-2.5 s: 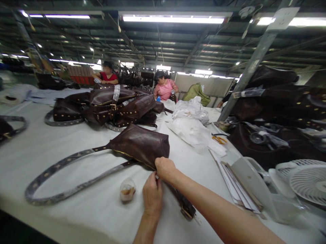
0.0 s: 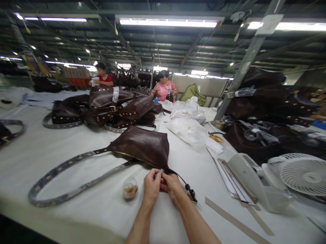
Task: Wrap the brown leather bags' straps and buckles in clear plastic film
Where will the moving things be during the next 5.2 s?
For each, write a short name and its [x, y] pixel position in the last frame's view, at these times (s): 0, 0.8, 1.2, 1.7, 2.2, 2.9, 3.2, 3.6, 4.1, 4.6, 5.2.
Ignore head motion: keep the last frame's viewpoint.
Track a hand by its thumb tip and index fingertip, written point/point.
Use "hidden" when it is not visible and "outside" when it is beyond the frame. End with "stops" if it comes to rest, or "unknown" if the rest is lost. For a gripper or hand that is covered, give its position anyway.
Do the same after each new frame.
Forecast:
brown leather bag with studded strap: [144, 145] [143, 146] [143, 146] [144, 145] [146, 143] [138, 154] [147, 152] [159, 151] [158, 144] [158, 140] [161, 133]
left hand: [160, 173]/[161, 175] [160, 172]/[157, 173] [147, 195]/[148, 185] [91, 183]/[94, 178] [88, 172]/[86, 176] [137, 137]/[132, 138] [182, 117]/[175, 118] [210, 91]/[198, 93] [149, 147]/[149, 148] [163, 123]/[161, 128] [159, 131]/[157, 135]
right hand: [157, 172]/[160, 172] [157, 163]/[159, 171] [170, 174]/[168, 178] [185, 182]/[184, 175] [189, 163]/[186, 162] [170, 122]/[160, 124] [214, 83]/[202, 85] outside [263, 6]/outside [192, 78]/[181, 82] [219, 26]/[208, 32]

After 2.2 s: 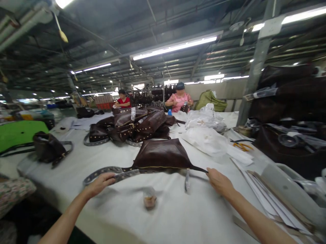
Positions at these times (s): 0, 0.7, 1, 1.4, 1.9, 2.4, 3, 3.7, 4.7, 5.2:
brown leather bag with studded strap: [162, 154] [154, 162] [161, 161] [172, 160] [171, 155] [171, 151] [173, 144] [169, 151] [171, 154] [171, 154]
left hand: [117, 179]/[116, 183] [151, 148]/[148, 149] [180, 131]/[176, 132] [197, 111]/[193, 111] [163, 157]/[164, 158] [171, 135]/[172, 140] [170, 142]/[170, 146] [174, 140]/[174, 145] [177, 143]/[179, 144] [178, 142]/[177, 142]
right hand: [209, 175]/[207, 174] [176, 134]/[170, 136] [206, 101]/[195, 105] [227, 34]/[224, 37] [240, 36]/[238, 30] [193, 96]/[184, 100] [205, 57]/[196, 64] [217, 43]/[205, 53] [217, 46]/[204, 58] [224, 48]/[211, 58]

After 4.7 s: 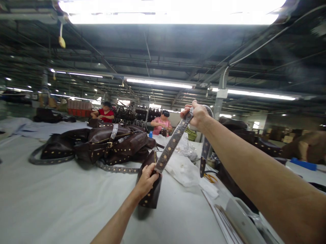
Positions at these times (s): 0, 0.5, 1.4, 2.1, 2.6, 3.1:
brown leather bag with studded strap: [151, 186] [151, 185] [153, 185] [154, 181] [152, 165] [136, 177]
left hand: [159, 173]/[160, 174] [160, 172]/[159, 171] [160, 171]/[162, 172] [158, 181]/[154, 186] unknown
right hand: [197, 100]/[189, 105] [201, 102]/[193, 106] [199, 94]/[190, 103] [214, 125]/[216, 126] [266, 141]/[265, 143] [228, 181]/[222, 180]

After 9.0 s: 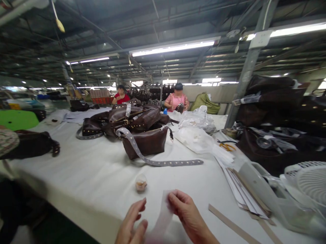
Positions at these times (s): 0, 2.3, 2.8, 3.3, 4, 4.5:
brown leather bag with studded strap: [146, 143] [145, 145] [154, 148] [171, 152] [171, 153] [173, 158]
clear plastic film strip: [162, 220] hidden hidden [171, 180] [170, 170] [168, 164]
right hand: [169, 194]/[170, 203] [170, 124]/[165, 130] [183, 129]/[182, 126] [201, 149]/[193, 139] [197, 150]/[190, 145] [194, 149]/[188, 148]

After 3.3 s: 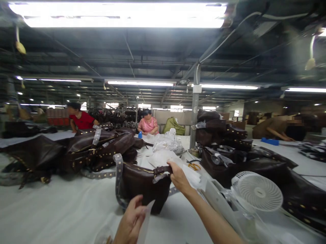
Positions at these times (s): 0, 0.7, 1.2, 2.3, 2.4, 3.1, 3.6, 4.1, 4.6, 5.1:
brown leather bag with studded strap: [144, 185] [144, 187] [147, 193] [146, 190] [146, 190] [148, 189] [146, 189] [145, 188] stops
clear plastic film strip: [144, 225] [143, 211] [140, 203] [127, 202] [124, 207] [125, 216] [120, 214] [121, 210] [124, 212] [127, 213]
left hand: [147, 213]/[150, 212] [144, 186]/[145, 195] [151, 175]/[147, 180] [142, 178]/[139, 180] [142, 185]/[141, 186] [143, 194]/[141, 194] [145, 191]/[142, 194] [146, 189]/[146, 193] [151, 188]/[149, 197] [151, 194]/[153, 201]
right hand: [173, 176]/[166, 166] [170, 178]/[163, 174] [166, 178]/[162, 177] [156, 169]/[155, 171] [156, 171]/[152, 170] [157, 177]/[151, 176] [156, 182]/[148, 181] [156, 186]/[147, 185] [156, 188]/[151, 184] [162, 188]/[156, 185]

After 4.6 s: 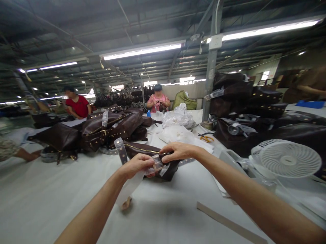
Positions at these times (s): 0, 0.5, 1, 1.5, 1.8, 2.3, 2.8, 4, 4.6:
clear plastic film strip: [133, 183] [137, 183] [141, 184] [141, 184] [144, 186] [146, 188] [149, 184] [145, 181] [142, 186]
left hand: [158, 162]/[157, 169] [159, 166]/[162, 172] [161, 169]/[166, 172] [163, 160]/[167, 165] [164, 161]/[167, 166] [168, 163]/[170, 166] [167, 159]/[168, 149] [164, 155]/[161, 148] [159, 169]/[162, 169]
right hand: [163, 162]/[160, 158] [170, 161]/[163, 159] [171, 161]/[165, 159] [167, 156]/[166, 158] [169, 158]/[167, 158] [172, 159]/[169, 158] [173, 158]/[169, 156] [168, 155]/[165, 154] [166, 157]/[163, 156]

